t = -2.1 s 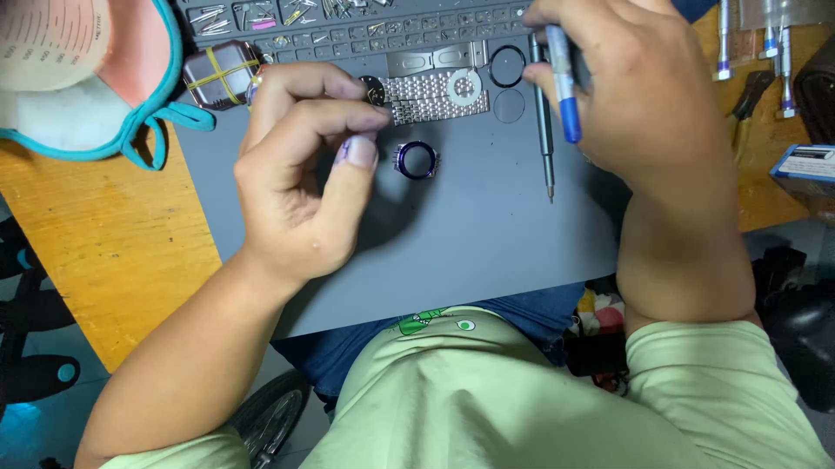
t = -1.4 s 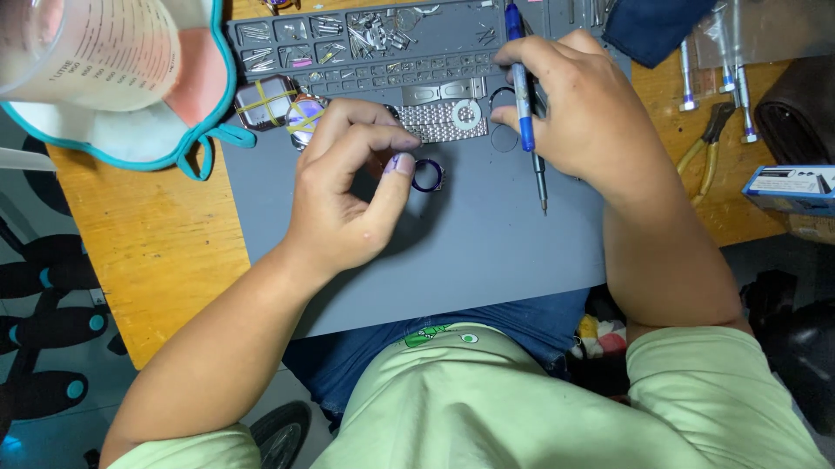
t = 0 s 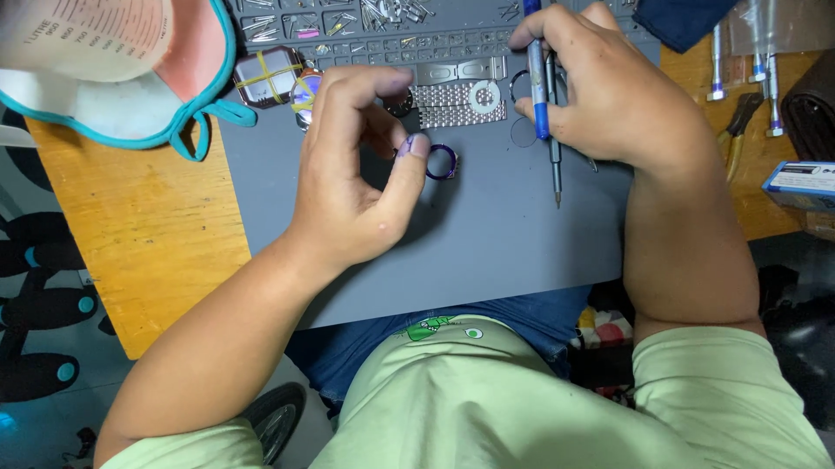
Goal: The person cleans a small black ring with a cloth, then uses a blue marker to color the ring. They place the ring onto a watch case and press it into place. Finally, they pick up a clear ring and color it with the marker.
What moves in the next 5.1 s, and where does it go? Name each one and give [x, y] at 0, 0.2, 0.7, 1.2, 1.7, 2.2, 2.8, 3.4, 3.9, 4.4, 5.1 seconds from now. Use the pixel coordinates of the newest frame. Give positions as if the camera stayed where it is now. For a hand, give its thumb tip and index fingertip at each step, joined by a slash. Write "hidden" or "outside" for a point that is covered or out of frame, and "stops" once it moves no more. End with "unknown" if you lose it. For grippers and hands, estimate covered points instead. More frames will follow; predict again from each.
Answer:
small black ring: [521, 89] [525, 95] [464, 154] [436, 147] [430, 140] [427, 138] [405, 113] [424, 85] [481, 217] hidden hidden
blue marker: [536, 72] [540, 86] [517, 163] [643, 87] [548, 28] [565, 10] [554, 6] [527, 3] stops
blue marker cap: [532, 7] [536, 14] [521, 113] [533, 92] hidden hidden hidden [546, 144] stops
dark blue cloth: [681, 20] [681, 20] [681, 20] [681, 20] [681, 20] [681, 20] [681, 20] outside outside outside outside
left hand: [414, 142]/[405, 81] [420, 142]/[420, 106] [454, 190]/[474, 131] [450, 186]/[428, 113] [440, 192]/[421, 110] [421, 173]/[442, 87] [391, 122]/[431, 91] [404, 93]/[444, 57] [491, 219]/[500, 191] [488, 419]/[467, 423] [410, 348]/[451, 279]
right hand: [532, 109]/[525, 35] [540, 96]/[522, 55] [491, 193]/[489, 181] [568, 77]/[566, 68] [535, 47]/[516, 29] [563, 0]/[543, 21] [554, 28]/outside outside outside [478, 400]/[469, 384] [471, 378]/[460, 384]

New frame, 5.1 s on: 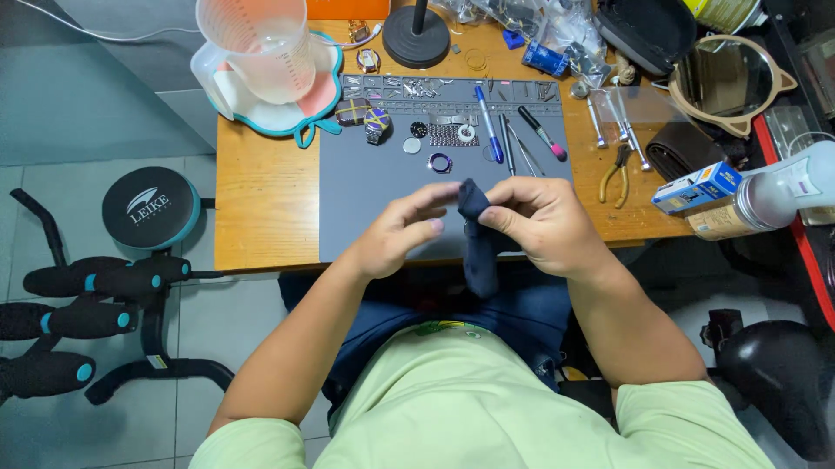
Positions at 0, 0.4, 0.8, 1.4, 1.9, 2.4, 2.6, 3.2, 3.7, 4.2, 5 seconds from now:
dark blue cloth: [478, 234] [449, 258] [468, 211] [488, 92] [482, 85] [483, 96] [481, 97] [481, 108] [486, 105] [478, 106] [490, 106]
left hand: [441, 228]/[463, 188] [386, 202]/[416, 242] [456, 226]/[457, 224] [471, 84]/[478, 78] [462, 98]/[465, 93] [461, 110]/[468, 101] [459, 104]/[467, 100] [465, 112]/[463, 107] [461, 113]/[462, 105] [456, 106]/[464, 99] [464, 109]/[463, 111]
right hand: [478, 209]/[472, 215] [481, 209]/[480, 212] [470, 219]/[473, 218] [487, 77]/[480, 90] [483, 91]/[480, 94] [486, 84]/[485, 91] [483, 92]/[479, 95] [483, 100]/[479, 96] [485, 93]/[485, 98] [481, 96]/[478, 101] [484, 102]/[486, 104]

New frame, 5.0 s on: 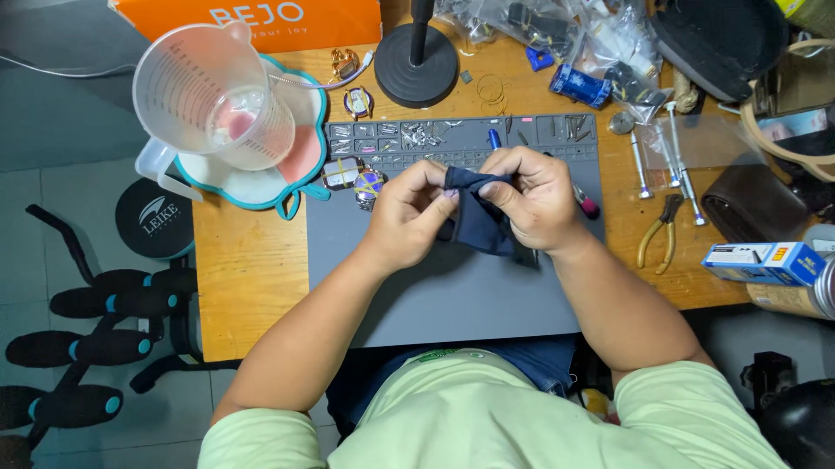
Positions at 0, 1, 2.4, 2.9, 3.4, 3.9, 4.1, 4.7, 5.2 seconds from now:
dark blue cloth: [478, 212] [467, 207] [472, 200] [456, 206] [473, 198] [476, 177] [468, 174] [466, 164] [471, 166]
left hand: [456, 192]/[454, 197] [447, 187]/[444, 199] [454, 196]/[454, 187] [444, 194]/[453, 178] [441, 197]/[446, 170] [452, 205]/[459, 179] [452, 202]/[466, 186] [450, 194]/[465, 171] [451, 195]/[465, 174]
right hand: [478, 188]/[481, 187] [467, 187]/[459, 182] [477, 188]/[487, 185] [467, 196]/[467, 182] [507, 160]/[502, 168] [482, 192]/[485, 180] [462, 202]/[468, 187] [459, 194]/[463, 181] [467, 199]/[471, 184]

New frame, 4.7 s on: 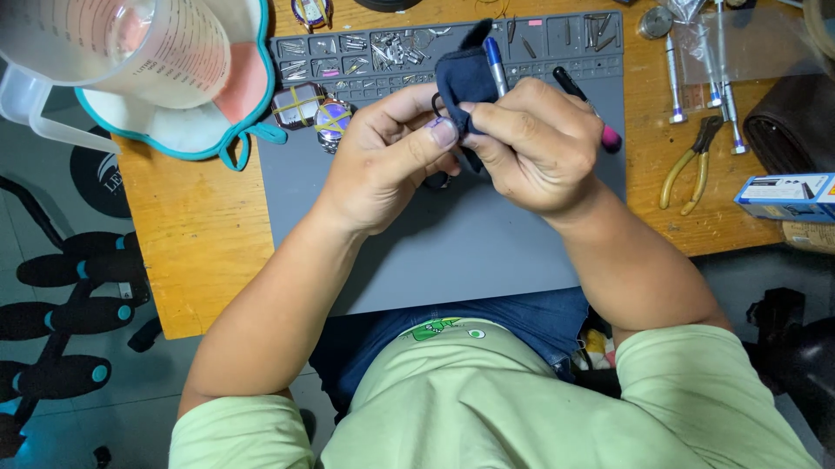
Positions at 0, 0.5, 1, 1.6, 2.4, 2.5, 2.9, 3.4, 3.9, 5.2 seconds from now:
small black ring: [442, 107] [448, 107] [451, 130] [449, 132] [448, 134] [446, 138] [442, 155] [441, 155] [459, 155] [464, 151]
blue marker: [496, 68] [496, 68] [496, 68] [496, 68] [538, 57] [521, 39] [496, 34] [525, 27] [553, 126] [540, 152]
blue marker cap: hidden hidden [523, 142] [523, 142] [539, 91] [532, 92] [508, 95] [485, 98] stops
dark blue cloth: [467, 86] [470, 88] [670, 64] [648, 94] stops
left hand: [446, 132]/[466, 94] [447, 133]/[466, 99] [433, 149]/[459, 115] [429, 160]/[459, 110] [427, 155]/[468, 115] [421, 158]/[466, 118] [413, 174]/[465, 141] [413, 173]/[462, 139] [434, 184]/[468, 129] [440, 179]/[471, 132]
right hand: [459, 129]/[464, 111] [469, 137]/[474, 115] outside/[737, 29] [528, 118]/[528, 76] [538, 38]/[526, 49] [520, 46]/[501, 38] [497, 47]/[484, 43] [568, 22]/outside [527, 180]/[548, 146] [501, 194]/[516, 168]

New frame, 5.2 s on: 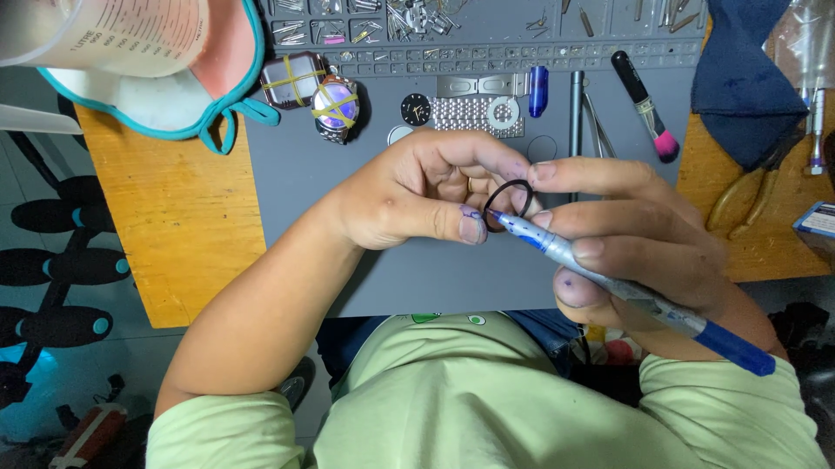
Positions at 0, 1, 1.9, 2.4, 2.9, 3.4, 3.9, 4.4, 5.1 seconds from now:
small black ring: [508, 205] [506, 200] [504, 200] [502, 196] stops
blue marker: [629, 292] [635, 279] [645, 272] [625, 276] [633, 272] [633, 269] [634, 274] [633, 273] [646, 271]
left hand: [473, 236]/[520, 179] [474, 229]/[517, 178] [472, 227]/[515, 181] [471, 218]/[511, 181] [473, 216]/[511, 185] [475, 211]/[513, 185] [473, 210]/[513, 182] [474, 204]/[510, 180] [473, 212]/[511, 181]
right hand: [551, 276]/[579, 255] [555, 270]/[575, 248] [570, 261]/[598, 235] [549, 271]/[574, 248] [555, 264]/[584, 238] [561, 268]/[581, 239] [553, 276]/[576, 242] [552, 270]/[571, 241] [567, 267]/[579, 236]

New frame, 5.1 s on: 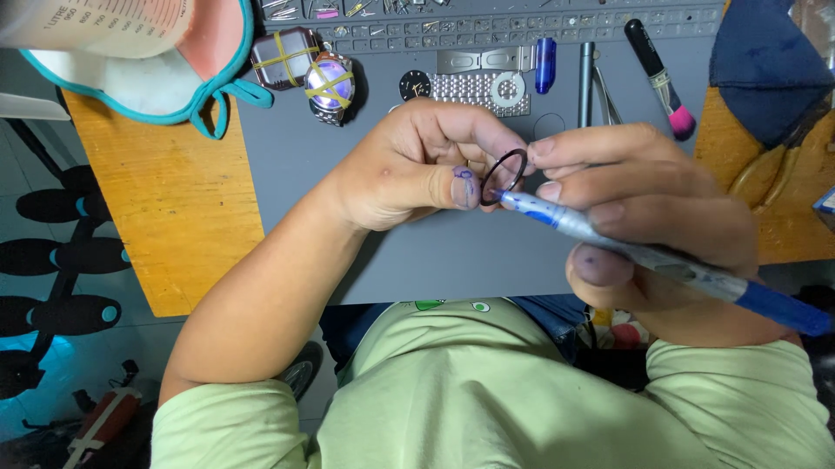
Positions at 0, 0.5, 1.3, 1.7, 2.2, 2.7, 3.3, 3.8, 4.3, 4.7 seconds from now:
small black ring: [504, 177] [492, 186] [495, 166] [491, 165] [497, 170] stops
blue marker: [659, 262] [606, 167] [618, 157] [671, 218] [627, 262] [620, 255] [618, 249] [610, 261] [626, 254] [623, 254]
left hand: [474, 200]/[514, 166] [455, 193]/[514, 190] [456, 188]/[526, 158] [445, 183]/[520, 168] [457, 197]/[524, 161] [462, 201]/[521, 154] [464, 196]/[523, 149] [468, 197]/[522, 151] [470, 195]/[519, 157] [467, 196]/[512, 163]
right hand: [574, 258]/[586, 225] [486, 234]/[577, 184] [506, 238]/[581, 159] [600, 206]/[646, 192] [547, 233]/[580, 210] [540, 232]/[570, 203] [537, 225]/[571, 195] [537, 238]/[559, 215] [542, 232]/[572, 206] [541, 237]/[567, 207]

